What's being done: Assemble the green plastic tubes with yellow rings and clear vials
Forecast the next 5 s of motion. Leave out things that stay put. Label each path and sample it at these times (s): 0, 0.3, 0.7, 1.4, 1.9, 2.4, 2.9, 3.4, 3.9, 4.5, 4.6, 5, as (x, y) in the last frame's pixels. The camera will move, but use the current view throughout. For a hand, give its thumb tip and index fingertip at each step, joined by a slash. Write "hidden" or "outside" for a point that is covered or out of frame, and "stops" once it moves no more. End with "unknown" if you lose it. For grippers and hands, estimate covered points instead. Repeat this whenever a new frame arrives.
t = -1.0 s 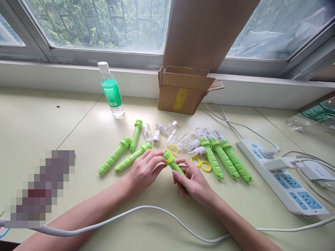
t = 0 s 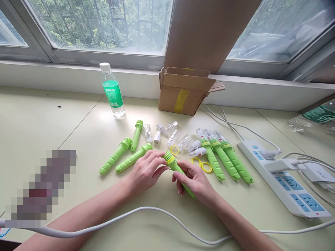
right hand: (174, 172)/(170, 167) (173, 173)/(170, 168) (174, 172)/(170, 167) (173, 173)/(176, 168) (176, 168)/(171, 172) (175, 170)/(172, 173) (172, 174)/(173, 170) (176, 169)/(175, 181) (176, 168)/(176, 183) (177, 167)/(175, 180) (177, 167)/(175, 179) (173, 174)/(176, 182)

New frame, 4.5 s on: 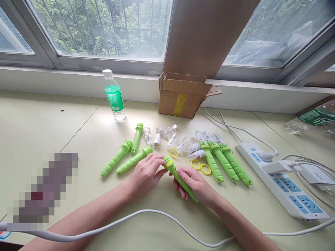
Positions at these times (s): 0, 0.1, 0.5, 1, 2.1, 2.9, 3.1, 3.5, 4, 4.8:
right hand: (176, 169)/(174, 182) (176, 169)/(174, 181) (172, 175)/(175, 184) (176, 173)/(175, 184) (173, 174)/(172, 180) (175, 174)/(174, 181) (176, 173)/(173, 180) (175, 172)/(172, 179) (173, 172)/(171, 178) (177, 171)/(168, 169)

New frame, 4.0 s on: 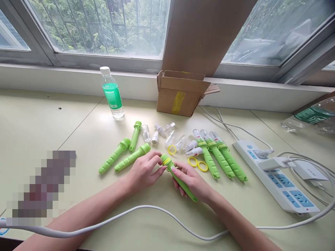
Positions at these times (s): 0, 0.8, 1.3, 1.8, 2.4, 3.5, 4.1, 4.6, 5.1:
green plastic tube: (178, 178) (179, 176) (179, 171) (193, 158) (203, 148) (192, 152) (193, 164) (177, 193) (185, 181)
yellow ring: (167, 162) (169, 160) (173, 159) (195, 149) (203, 141) (188, 147) (190, 161) (174, 194) (184, 181)
white insert with clear tip: (194, 151) (194, 151) (194, 151) hidden hidden hidden hidden (169, 170) (167, 168)
left hand: (165, 167)/(162, 167) (163, 167)/(163, 163) (162, 167)/(162, 161) (162, 167)/(162, 161) (162, 166)/(163, 162) (162, 168)/(164, 162) (163, 167)/(165, 162) (166, 171)/(174, 166) (167, 169)/(171, 164)
right hand: (171, 169)/(169, 174) (174, 167)/(166, 166) (175, 169)/(170, 167) (191, 159)/(184, 157) (200, 151)/(194, 152) (189, 157)/(189, 161) (189, 169)/(186, 165) (176, 203)/(165, 191) (185, 189)/(175, 172)

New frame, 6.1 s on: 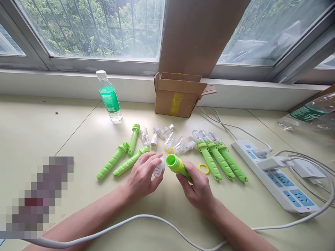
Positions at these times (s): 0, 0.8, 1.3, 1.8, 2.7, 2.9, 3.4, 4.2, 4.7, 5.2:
green plastic tube: (181, 170) (177, 171) (176, 172) (177, 169) (177, 169) (177, 169) (187, 162) (197, 155) (200, 156) (185, 163)
yellow ring: (177, 166) (170, 168) (168, 168) (169, 166) (170, 167) (170, 166) (181, 154) (200, 147) (204, 148) (179, 157)
white insert with clear tip: (159, 168) (154, 164) (153, 163) (155, 164) (155, 163) (155, 163) (171, 146) (204, 132) (210, 134) (169, 148)
clear ribbed vial: (179, 145) (179, 145) (179, 145) (179, 145) (179, 145) (179, 145) (179, 145) (179, 145) (180, 143) (130, 137)
left hand: (160, 171)/(164, 163) (159, 171)/(155, 160) (157, 167)/(155, 162) (158, 167)/(158, 163) (154, 162)/(152, 163) (156, 163)/(155, 164) (156, 164)/(156, 152) (166, 167)/(166, 160) (179, 147)/(176, 142) (121, 139)/(125, 135)
right hand: (178, 174)/(174, 166) (176, 173)/(170, 163) (177, 175)/(173, 167) (177, 172)/(173, 165) (177, 172)/(173, 164) (178, 173)/(173, 164) (180, 166)/(180, 158) (195, 157)/(189, 154) (198, 157)/(193, 157) (181, 166)/(179, 157)

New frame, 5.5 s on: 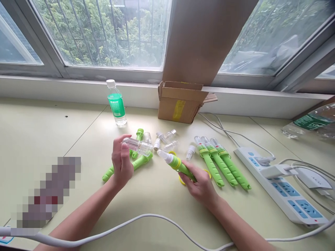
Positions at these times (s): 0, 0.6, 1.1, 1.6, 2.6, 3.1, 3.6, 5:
yellow ring: (177, 164) (171, 168) stops
white insert with clear tip: (165, 156) (160, 163) stops
clear ribbed vial: (138, 146) (154, 161) stops
left hand: (125, 144)/(131, 138) (160, 163)/(154, 156) (160, 161)/(152, 160) (162, 162)/(153, 160) (162, 163)/(155, 160) (162, 162)/(155, 160) (163, 163)/(156, 160) (158, 156)/(155, 158)
right hand: (181, 174)/(178, 163) (180, 176)/(180, 171) (181, 175)/(177, 167) (180, 175)/(177, 170) (181, 175)/(178, 169) (181, 174)/(178, 169) (182, 175)/(179, 171) (183, 174)/(183, 168)

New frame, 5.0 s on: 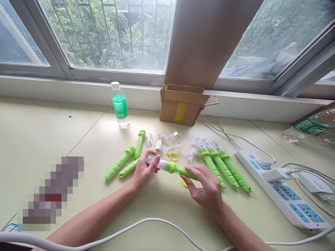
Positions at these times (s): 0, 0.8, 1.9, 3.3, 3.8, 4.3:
green plastic tube: (183, 172) (182, 174) (182, 176) (180, 181) (183, 174) (181, 179)
yellow ring: (172, 167) (171, 169) (171, 171) (171, 176) (171, 172) (170, 175)
white insert with clear tip: (161, 164) (160, 165) (160, 166) (159, 171) (159, 169) (159, 172)
clear ribbed vial: (158, 162) (157, 164) (156, 164) (157, 170) (157, 168) (156, 172)
left hand: (161, 157)/(158, 159) (161, 158)/(158, 158) (161, 158)/(158, 159) (162, 160)/(162, 167) (157, 155)/(160, 165) (162, 159)/(160, 165)
right hand: (185, 175)/(185, 170) (181, 177)/(179, 171) (181, 180)/(178, 173) (181, 183)/(174, 181) (184, 177)/(179, 170) (182, 183)/(178, 174)

